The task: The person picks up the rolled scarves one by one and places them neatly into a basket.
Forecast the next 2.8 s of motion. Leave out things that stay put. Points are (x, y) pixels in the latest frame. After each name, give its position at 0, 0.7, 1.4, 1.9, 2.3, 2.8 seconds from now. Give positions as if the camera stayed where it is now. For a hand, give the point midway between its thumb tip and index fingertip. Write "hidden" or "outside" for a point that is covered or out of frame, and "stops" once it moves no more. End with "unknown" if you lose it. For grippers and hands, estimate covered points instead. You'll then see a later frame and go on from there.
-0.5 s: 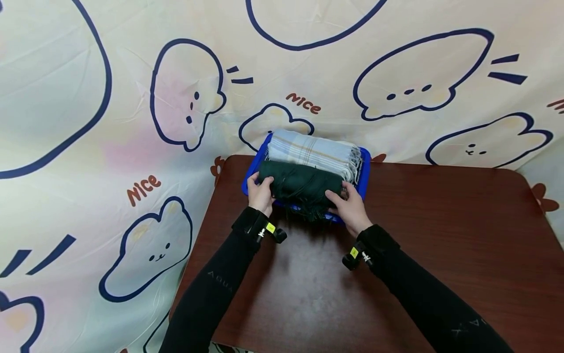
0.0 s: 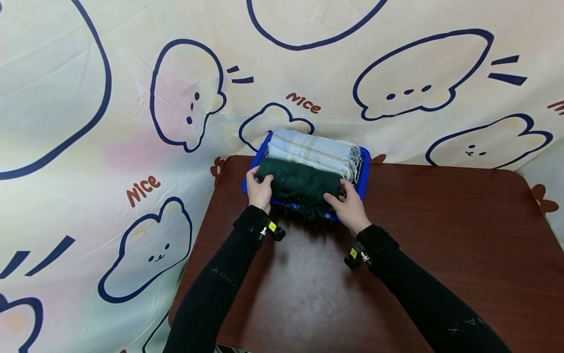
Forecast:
left hand: (276, 170) (277, 171) (274, 171) (279, 170) (283, 176) (283, 184)
right hand: (343, 187) (343, 187) (350, 186) (363, 181) (374, 184) (382, 192)

